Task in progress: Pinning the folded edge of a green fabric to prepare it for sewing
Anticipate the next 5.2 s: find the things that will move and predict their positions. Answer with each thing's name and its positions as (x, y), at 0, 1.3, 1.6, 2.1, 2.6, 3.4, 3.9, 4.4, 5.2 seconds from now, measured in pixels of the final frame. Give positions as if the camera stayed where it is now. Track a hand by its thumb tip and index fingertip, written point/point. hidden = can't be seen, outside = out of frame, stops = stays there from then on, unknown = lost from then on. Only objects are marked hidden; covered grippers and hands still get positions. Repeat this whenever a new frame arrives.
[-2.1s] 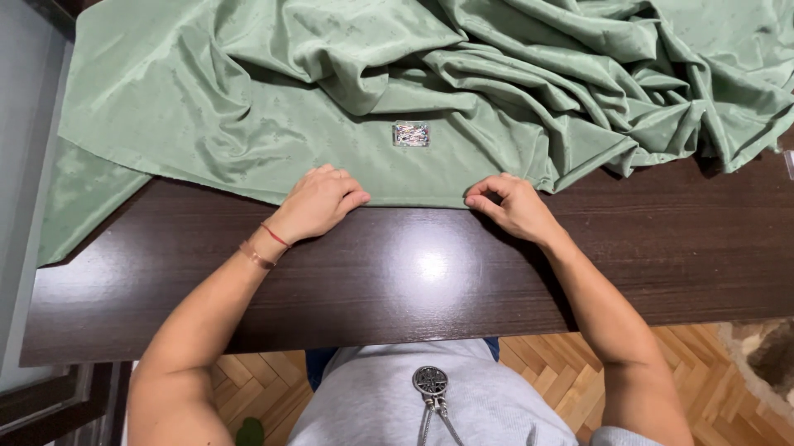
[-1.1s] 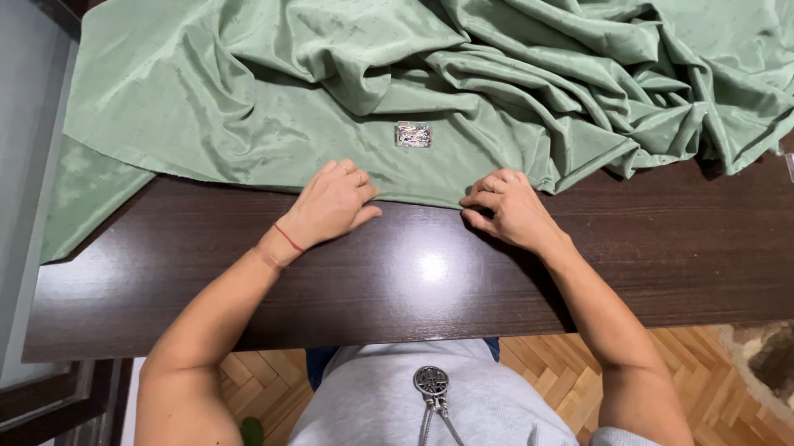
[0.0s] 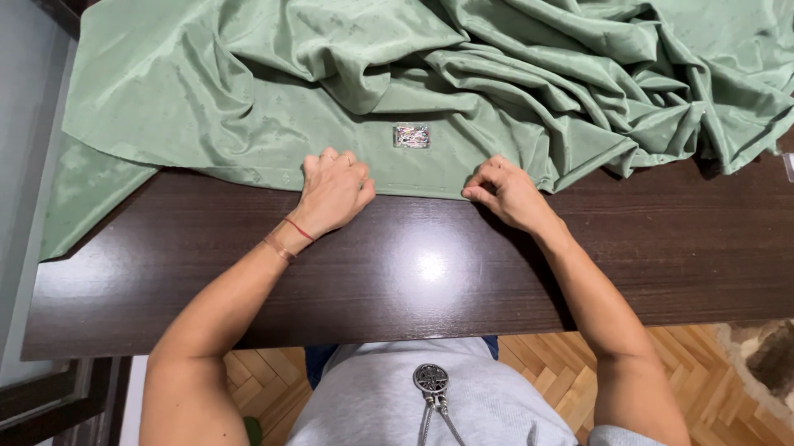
left hand: (372, 183)/(359, 186) (358, 186)/(345, 191) (361, 185)/(344, 192) (366, 186)/(347, 194) (412, 192)/(435, 191) (430, 214)/(432, 193) (430, 211)/(433, 195) (431, 203)/(431, 202) (430, 199)/(430, 199)
right hand: (465, 193)/(470, 189) (492, 195)/(493, 195) (491, 192)/(496, 195) (483, 196)/(494, 198) (485, 197)/(484, 186) (418, 134)/(424, 130) (409, 132)/(416, 128) (412, 134)/(417, 130) (447, 170)/(448, 163)

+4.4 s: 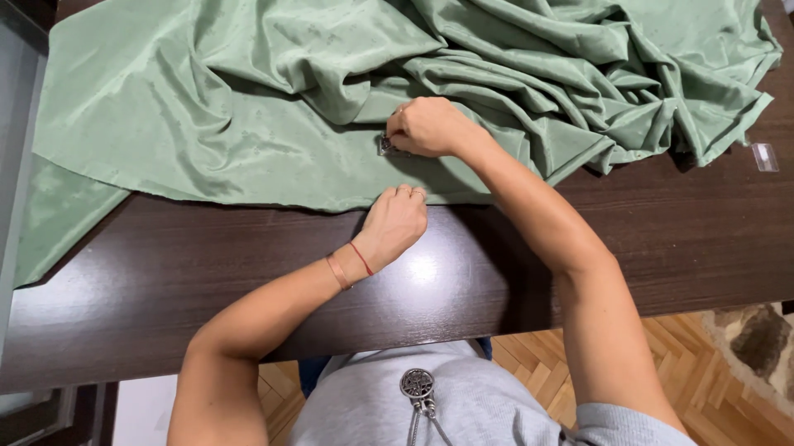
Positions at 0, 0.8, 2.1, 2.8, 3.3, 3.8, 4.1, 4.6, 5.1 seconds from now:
green fabric: (401, 87) (402, 98) (404, 97) (400, 98) (400, 98) (403, 90) (411, 87) (430, 92) (413, 96)
small clear box of pins: (388, 145) (388, 145) (388, 145) (388, 145) (388, 145) (426, 128) (459, 132) (468, 129) (399, 150)
left hand: (417, 210)/(416, 208) (415, 205)/(415, 205) (414, 198)/(414, 198) (412, 194)/(435, 178) (358, 211)/(353, 188) (418, 225)/(421, 167) (396, 145)/(394, 124) (478, 162)/(467, 144) (366, 159)/(342, 113)
right hand: (394, 142)/(398, 137) (430, 177)/(431, 169) (435, 201)/(439, 194) (429, 203)/(435, 191) (430, 184)/(434, 167) (421, 146)/(430, 115) (457, 150)/(465, 119) (459, 141)/(471, 118) (393, 169)/(402, 136)

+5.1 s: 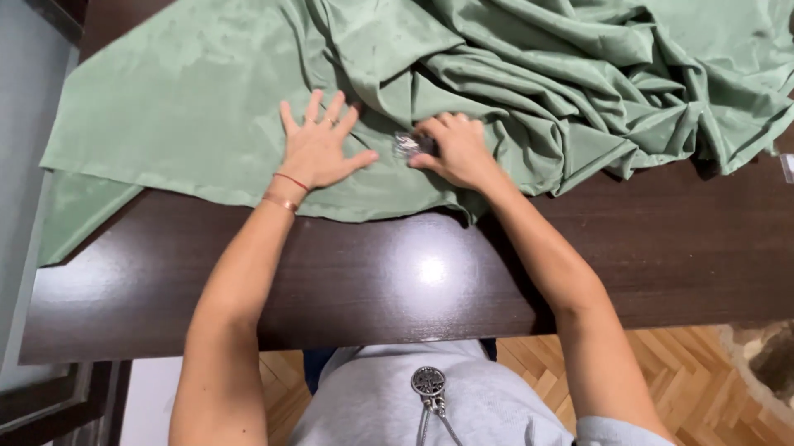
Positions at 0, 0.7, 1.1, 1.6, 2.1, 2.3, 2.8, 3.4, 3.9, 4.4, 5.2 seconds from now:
small clear box of pins: (412, 146) (359, 145) stops
left hand: (379, 155)/(358, 108) (371, 205)/(345, 173) (371, 213)/(366, 215) (367, 204)/(371, 197) (382, 218)/(381, 203) (383, 217)/(384, 208) (396, 213)/(391, 208) (395, 217)/(385, 216) (385, 209)/(366, 215) stops
right hand: (406, 166)/(417, 133) (462, 218)/(458, 185) (466, 224)/(467, 215) (467, 216)/(469, 200) (468, 221)/(470, 207) (467, 223)/(469, 211) (466, 224)/(467, 214) (466, 218)/(473, 218) (480, 202)/(477, 203) (486, 205)/(485, 202) (473, 214)/(474, 204)

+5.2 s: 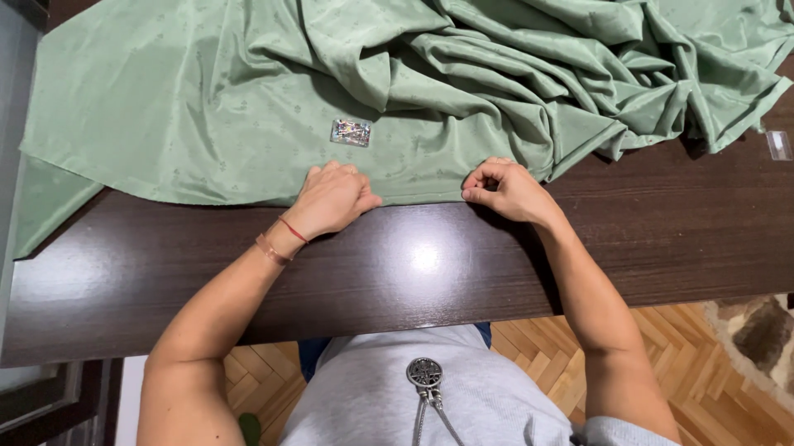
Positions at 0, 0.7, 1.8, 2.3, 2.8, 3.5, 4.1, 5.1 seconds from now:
left hand: (377, 201)/(358, 206) (372, 193)/(356, 202) (369, 203)/(385, 201) (382, 207)/(383, 205) (386, 203)/(379, 207) (387, 191)/(377, 196) (384, 196)/(376, 203) (385, 196)/(377, 193)
right hand: (465, 199)/(466, 189) (463, 198)/(468, 194) (341, 138)/(347, 132) (338, 123)/(342, 123) (409, 163)/(410, 166) (399, 187)/(402, 186) (405, 194)/(406, 192) (410, 204)/(407, 181)

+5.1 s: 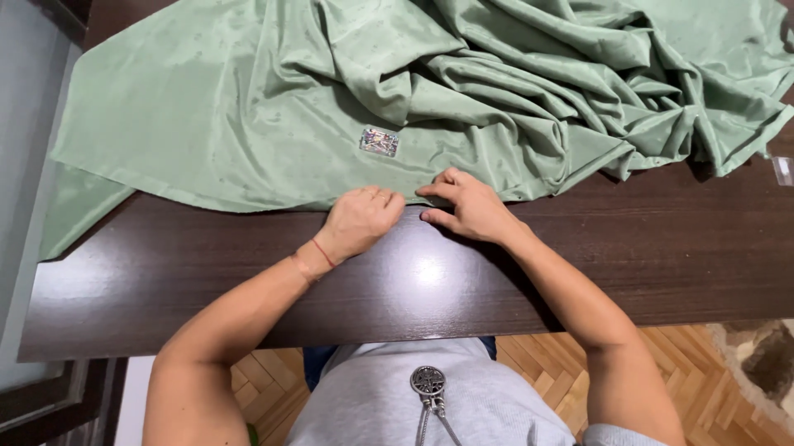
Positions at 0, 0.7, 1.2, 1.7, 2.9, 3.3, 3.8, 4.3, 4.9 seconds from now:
left hand: (399, 206)/(391, 203) (374, 209)/(370, 189) (354, 207)/(351, 201) (348, 197)/(348, 197) (362, 200)/(363, 198) (364, 196)/(363, 196) (356, 201)/(378, 200) stops
right hand: (423, 215)/(421, 192) (426, 205)/(423, 201) (427, 202)/(422, 187) (434, 208)/(432, 190) (438, 204)/(438, 201) (434, 199)/(437, 195) (435, 202)/(437, 195) (429, 147)/(432, 140) (411, 138)/(410, 135)

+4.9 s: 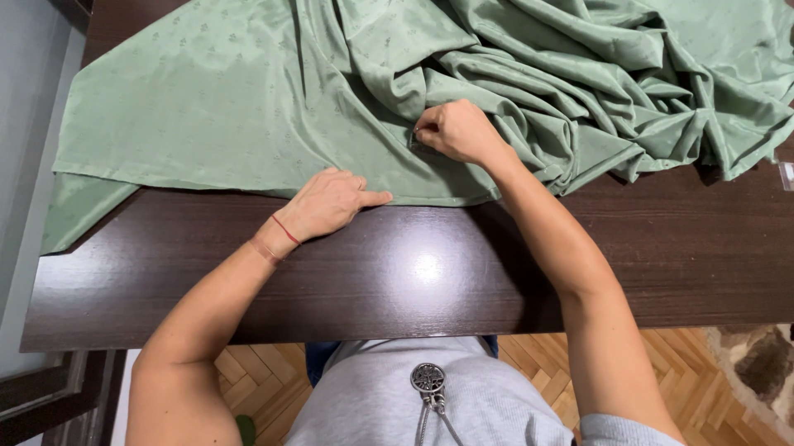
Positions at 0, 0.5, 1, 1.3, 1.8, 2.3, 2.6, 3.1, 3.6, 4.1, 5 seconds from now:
left hand: (366, 197)/(390, 200) (366, 205)/(385, 201) (370, 200)/(365, 197) (378, 202)/(368, 203) (386, 208)/(369, 202) (380, 200)/(364, 207) (381, 199)/(366, 210) (383, 195)/(367, 207) (370, 193)/(365, 194) (390, 203)/(391, 194) (375, 154)/(366, 127)
right hand: (421, 135)/(419, 133) (392, 188)/(395, 181) (389, 198)/(396, 193) (397, 204)/(405, 198) (390, 202)/(395, 194) (393, 206)/(399, 198) (394, 208)/(401, 200) (399, 186)/(404, 166) (479, 209)/(480, 195) (434, 159)/(435, 130) (425, 169)/(424, 136)

